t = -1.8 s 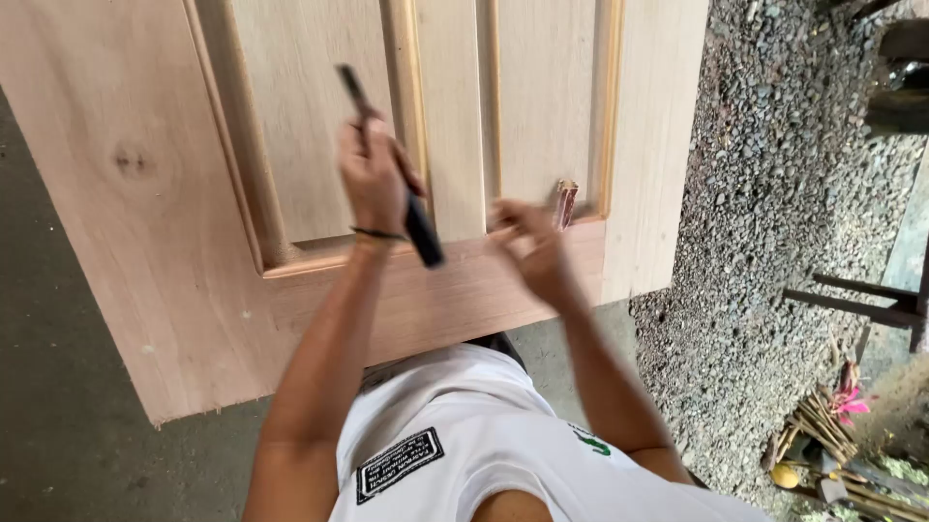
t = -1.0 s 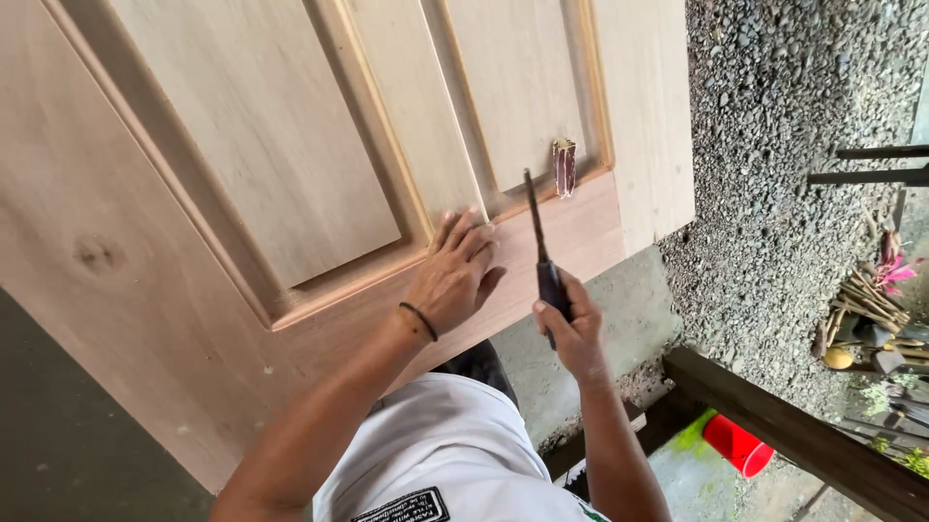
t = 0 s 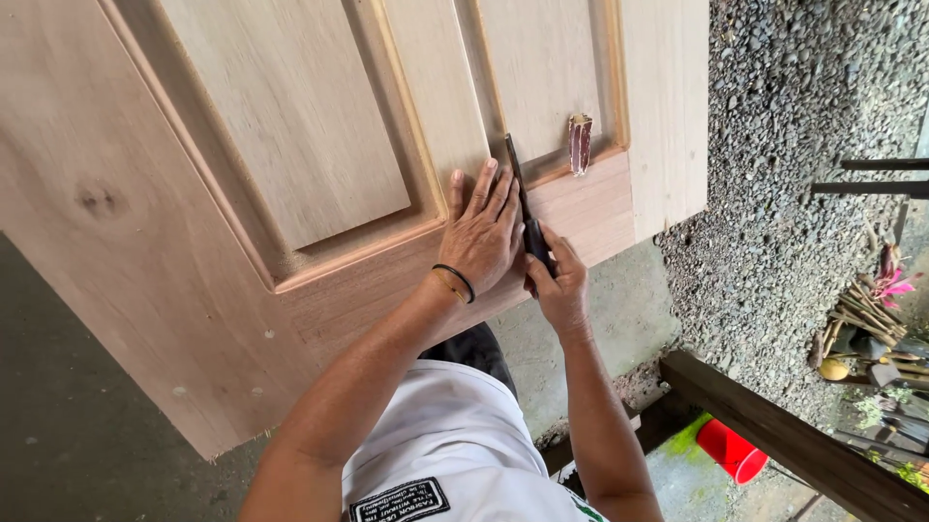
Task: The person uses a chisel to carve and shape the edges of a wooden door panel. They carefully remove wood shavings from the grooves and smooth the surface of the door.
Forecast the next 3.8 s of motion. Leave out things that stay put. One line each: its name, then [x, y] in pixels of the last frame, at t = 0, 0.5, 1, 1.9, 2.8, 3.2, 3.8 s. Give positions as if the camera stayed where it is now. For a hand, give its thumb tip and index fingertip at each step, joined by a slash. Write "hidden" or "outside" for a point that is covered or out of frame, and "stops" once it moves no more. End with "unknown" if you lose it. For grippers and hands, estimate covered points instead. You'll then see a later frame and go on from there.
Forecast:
black-handled chisel: [528, 218] [573, 240] [619, 251] [649, 192] [514, 107] [511, 115] [503, 117]
left hand: [521, 226]/[518, 181] [471, 286]/[469, 230] [511, 253]/[513, 204] [571, 183]/[590, 168] [520, 160]/[511, 169] [508, 163]/[501, 170] [505, 167]/[494, 179]
right hand: [530, 254]/[542, 222] [577, 287]/[582, 253] [626, 298]/[624, 265] [722, 211]/[674, 185] unknown

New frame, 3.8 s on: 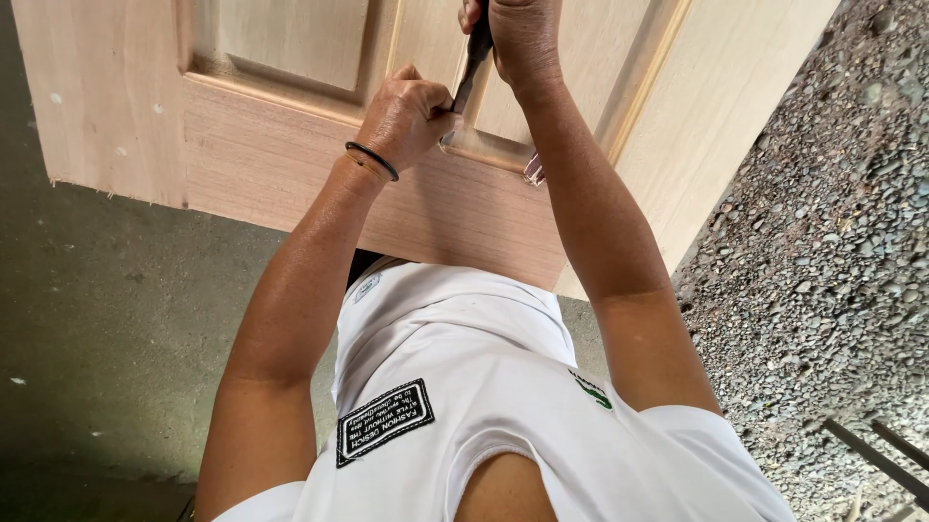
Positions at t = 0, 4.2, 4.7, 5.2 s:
black-handled chisel: [473, 67] [462, 71] [419, 85] [521, 97]
left hand: [457, 123]/[435, 123] [455, 117]/[441, 125] [441, 124]/[431, 134] [469, 189]/[461, 183]

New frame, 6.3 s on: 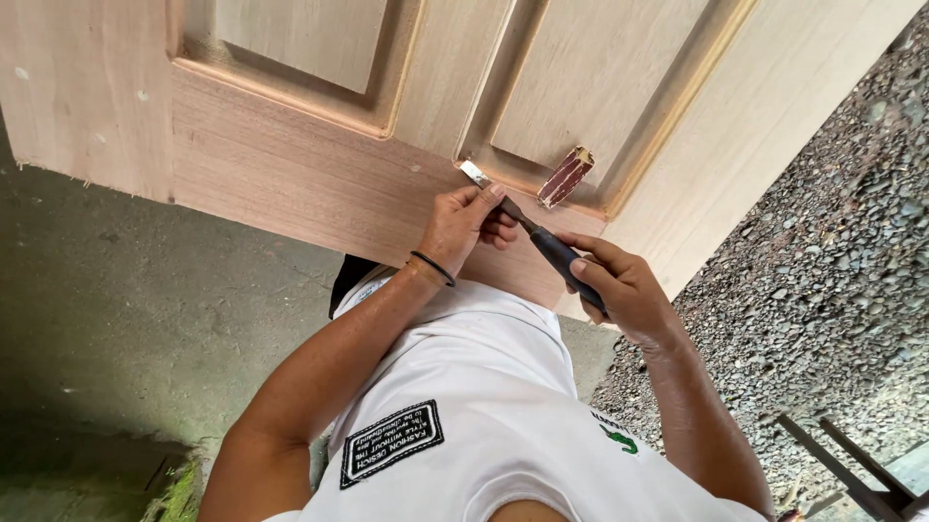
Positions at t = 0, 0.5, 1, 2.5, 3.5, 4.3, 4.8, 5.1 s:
black-handled chisel: [531, 229] [532, 218] [530, 218] [536, 89] [515, 81] [457, 122] [265, 35] [266, 41]
folded maroon sandpaper: [565, 177] [565, 177] [565, 177] [565, 177] [565, 177] [565, 177] [516, 183] [451, 165]
left hand: [504, 186]/[504, 208] [498, 177]/[502, 199] [496, 174]/[499, 198] [424, 164]/[427, 143] [398, 171]/[406, 154] [461, 161]/[476, 162] [291, 50]/[310, 73] [286, 61]/[308, 87]
right hand: [580, 264]/[563, 236] [586, 248]/[566, 223] [580, 248]/[561, 222] [590, 5]/[576, 11] outside/[531, 3] [547, 145]/[539, 105] [514, 184]/[508, 198] [466, 184]/[454, 159]

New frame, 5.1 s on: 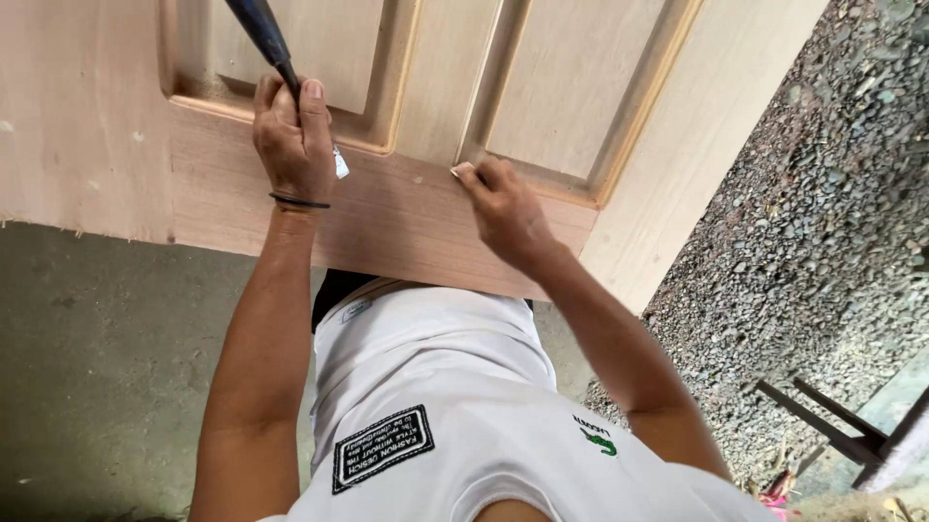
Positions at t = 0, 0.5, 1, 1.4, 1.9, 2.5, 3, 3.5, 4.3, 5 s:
black-handled chisel: [286, 71] [290, 74] [287, 73] [295, 84] [298, 84] [298, 84] [303, 86] stops
folded maroon sandpaper: [463, 173] [458, 181] [474, 167] [437, 176] [438, 173] [476, 208] [441, 178] [412, 218] hidden hidden
left hand: [309, 88]/[324, 113] [311, 89]/[323, 105] [311, 91]/[323, 109] [313, 103]/[326, 111] [316, 102]/[326, 127] [323, 106]/[326, 129] [325, 108]/[326, 131] [326, 111]/[329, 137] [324, 111]/[332, 126] [326, 110]/[331, 127]
right hand: [476, 190]/[462, 168] [481, 187]/[461, 181] [487, 183]/[479, 163] [433, 193]/[462, 160] [431, 185]/[458, 164] [470, 229]/[470, 201] [432, 196]/[453, 168] [440, 226]/[442, 202] [525, 221]/[532, 186] [540, 212]/[534, 190]

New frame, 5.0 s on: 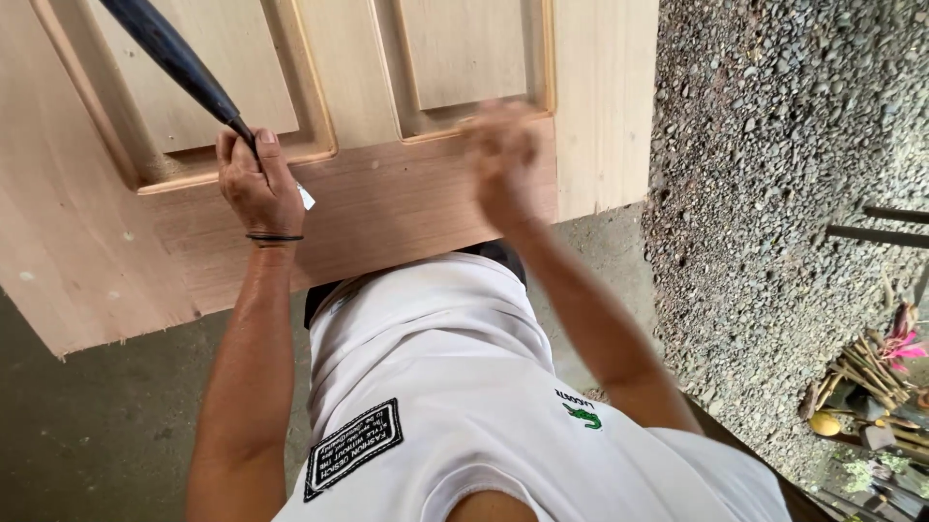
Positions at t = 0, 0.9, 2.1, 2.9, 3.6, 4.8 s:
black-handled chisel: [237, 125] [267, 119] [313, 141] stops
folded maroon sandpaper: hidden hidden [534, 107] [513, 110] [425, 132] [450, 121]
left hand: [260, 134]/[275, 150] [292, 127]/[304, 158] [330, 139]/[338, 156] stops
right hand: [494, 138]/[477, 118] [505, 142]/[486, 124] [545, 103]/[536, 105] [512, 114]/[516, 117] [435, 129]/[442, 133] [457, 129]/[457, 132]

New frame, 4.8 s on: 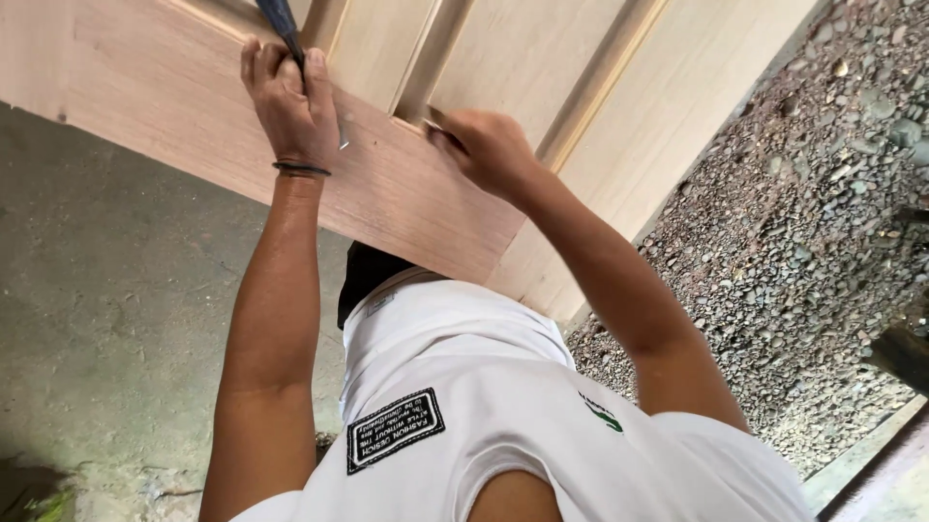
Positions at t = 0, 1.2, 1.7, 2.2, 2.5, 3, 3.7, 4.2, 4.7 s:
folded maroon sandpaper: [440, 126] [537, 184] [587, 141] [552, 185] [515, 161] [409, 110] [496, 156] [488, 158] [505, 159]
right hand: [440, 137]/[439, 141] [540, 185]/[547, 191] [581, 151]/[580, 172] [552, 181]/[555, 203] [521, 164]/[530, 170] [427, 115]/[432, 124] [501, 162]/[496, 149] [488, 157]/[482, 155] [499, 165]/[507, 154]

